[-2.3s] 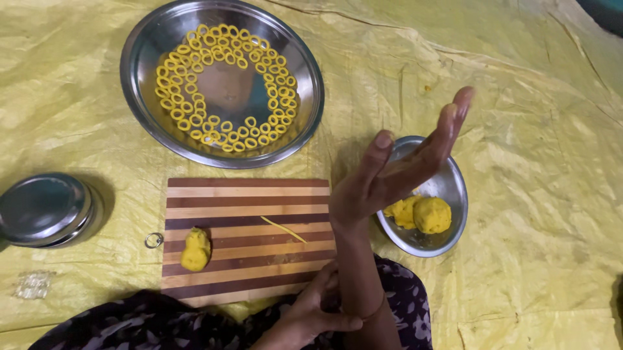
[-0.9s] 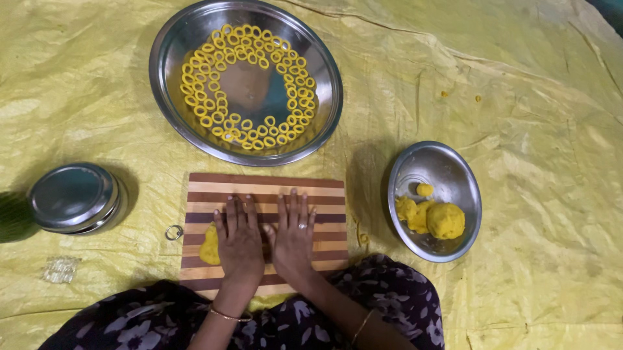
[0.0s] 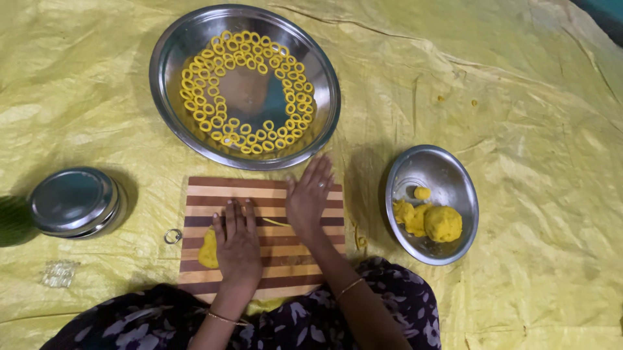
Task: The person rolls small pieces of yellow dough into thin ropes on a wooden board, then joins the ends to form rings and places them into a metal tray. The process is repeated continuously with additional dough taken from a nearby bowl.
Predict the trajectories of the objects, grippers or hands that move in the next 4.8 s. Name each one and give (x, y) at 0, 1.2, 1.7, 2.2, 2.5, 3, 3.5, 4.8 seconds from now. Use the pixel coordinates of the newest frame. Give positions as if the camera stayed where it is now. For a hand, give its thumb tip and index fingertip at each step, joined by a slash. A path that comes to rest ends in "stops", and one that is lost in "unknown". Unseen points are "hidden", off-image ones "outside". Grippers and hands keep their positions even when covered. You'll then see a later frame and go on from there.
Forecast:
thin yellow dough strand: (275, 223) (267, 238) (273, 263) (301, 283) (295, 275) (294, 280) (297, 281) (282, 273)
left hand: (248, 244)/(244, 201) (240, 218)/(231, 192) (261, 241)/(267, 230) (271, 272)/(276, 268) (266, 265)/(268, 262) (280, 267)/(280, 263) (285, 277)/(288, 269) (271, 264)/(271, 263)
right hand: (287, 177)/(316, 158) (287, 235)/(286, 224) (286, 251)/(283, 248) (316, 272)/(309, 261) (306, 270)/(303, 258) (292, 275)/(295, 258) (298, 271)/(296, 257) (299, 254)/(295, 242)

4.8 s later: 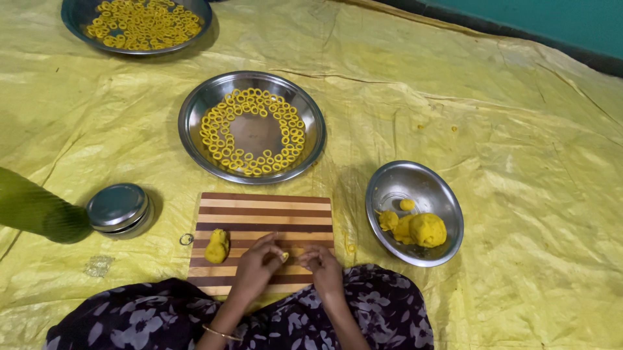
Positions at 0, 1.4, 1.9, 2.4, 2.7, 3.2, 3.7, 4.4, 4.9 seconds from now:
thin yellow dough strand: (285, 257) (289, 258) (285, 256) (288, 259) (286, 258) (288, 258) (302, 241) hidden hidden
left hand: (280, 256)/(282, 257) (280, 252)/(283, 252) (282, 257)/(281, 257) (283, 258)/(283, 257) (281, 257)/(282, 255) (282, 257)/(282, 255) (261, 233)/(265, 230) (258, 229)/(264, 226) (253, 224)/(258, 221)
right hand: (307, 256)/(305, 247) (295, 257)/(293, 250) (295, 253)/(291, 243) (295, 257)/(292, 249) (291, 261)/(293, 250) (296, 257)/(293, 250) (307, 241)/(306, 234) (291, 157)/(285, 153) (286, 154)/(280, 147)

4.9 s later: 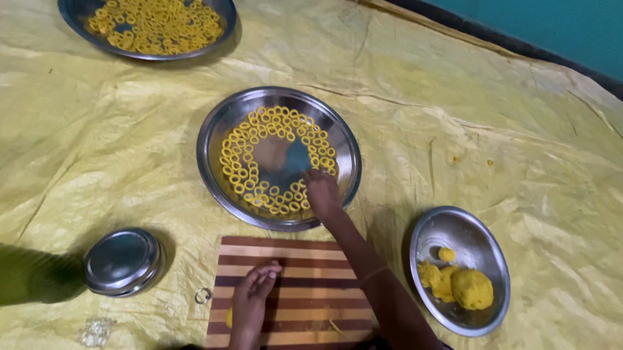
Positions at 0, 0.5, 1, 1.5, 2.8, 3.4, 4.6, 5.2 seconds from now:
oblong lump of yellow dough: (230, 317) (230, 317) (249, 313) (322, 345) (315, 346) (286, 313) hidden (241, 322)
thin yellow dough strand: (335, 327) (339, 334) (338, 323) (334, 309) hidden (335, 303) (346, 305) (347, 296)
left hand: (272, 274)/(278, 269) (277, 279)/(282, 273) (264, 310)/(234, 292) (320, 348)/(308, 300) (327, 332)/(322, 311) (299, 311)/(277, 281) (257, 303)/(239, 283) (289, 304)/(280, 274)
right hand: (309, 184)/(302, 175) (353, 338)/(350, 328) (349, 329)/(352, 321) (347, 321)/(344, 311) (341, 338)/(332, 331) (352, 309)/(345, 299) (357, 318)/(352, 311) (369, 275)/(371, 272)

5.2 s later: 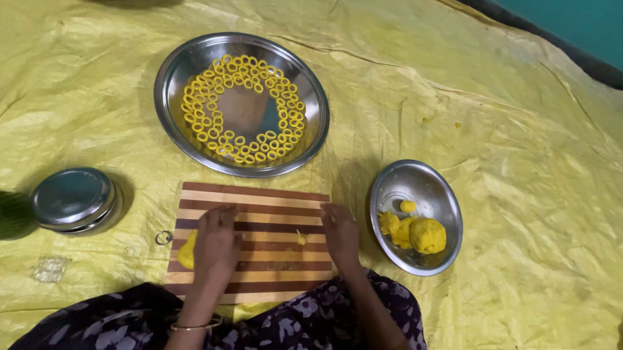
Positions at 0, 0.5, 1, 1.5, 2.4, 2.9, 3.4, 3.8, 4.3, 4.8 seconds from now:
left hand: (242, 237)/(234, 208) (231, 247)/(231, 207) (236, 248)/(231, 215) (242, 244)/(231, 215) (235, 248)/(234, 217) (237, 245)/(233, 215) (234, 248)/(231, 217) (235, 246)/(232, 217) (243, 254)/(231, 221) (237, 247)/(232, 218)
right hand: (323, 214)/(326, 212) (256, 230)/(272, 202) (263, 220)/(279, 194) (253, 237)/(266, 207) (283, 200)/(300, 179) (274, 216)/(285, 190) (307, 182)/(323, 164) (299, 197)/(316, 177) (252, 262)/(268, 232) (310, 181)/(328, 164)

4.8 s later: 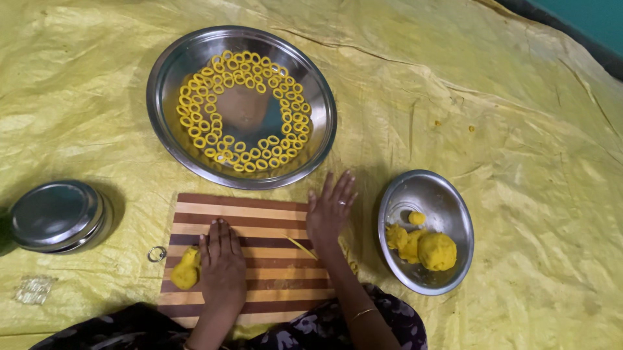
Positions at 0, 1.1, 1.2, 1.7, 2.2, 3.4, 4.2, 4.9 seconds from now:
thin yellow dough strand: (303, 248) (289, 255) (276, 248) (279, 249) (282, 250) (273, 255) (289, 246) (279, 255)
left hand: (233, 260)/(228, 228) (233, 260)/(227, 229) (233, 260)/(227, 229) (234, 266)/(226, 234) (232, 264)/(226, 234) (230, 266)/(225, 233) (228, 261)/(224, 229) (256, 273)/(263, 248)
right hand: (312, 189)/(333, 171) (298, 196)/(318, 175) (282, 204)/(302, 181) (256, 245)/(276, 216) (293, 202)/(313, 181) (284, 217)/(304, 194) (311, 200)/(324, 186) (297, 265)/(299, 259)

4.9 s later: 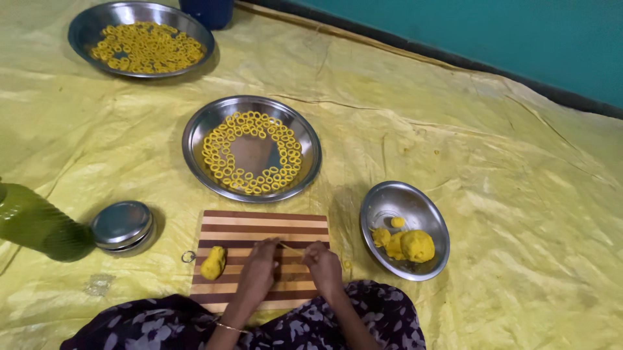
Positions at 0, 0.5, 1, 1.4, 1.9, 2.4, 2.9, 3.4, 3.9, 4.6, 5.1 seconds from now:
thin yellow dough strand: (291, 249) (302, 265) (297, 265) (297, 265) (298, 267) (297, 267) (293, 256) (290, 255) (275, 244) stops
left hand: (273, 258)/(277, 238) (292, 277)/(295, 273) (288, 267)/(290, 267) (293, 269)/(293, 264) (294, 271)/(295, 267) (293, 273)/(293, 269) (285, 260)/(287, 259) (284, 260)/(287, 254) (270, 247)/(274, 242) (267, 242)/(276, 242) (264, 242)/(273, 243)
right hand: (307, 257)/(308, 253) (313, 267)/(310, 257) (307, 272)/(306, 267) (300, 273)/(300, 267) (302, 268)/(306, 259) (302, 266)/(305, 258) (291, 268)/(290, 261) (294, 266)/(290, 264) (296, 270)/(293, 265) (292, 274)/(293, 270) (291, 274)/(292, 270)

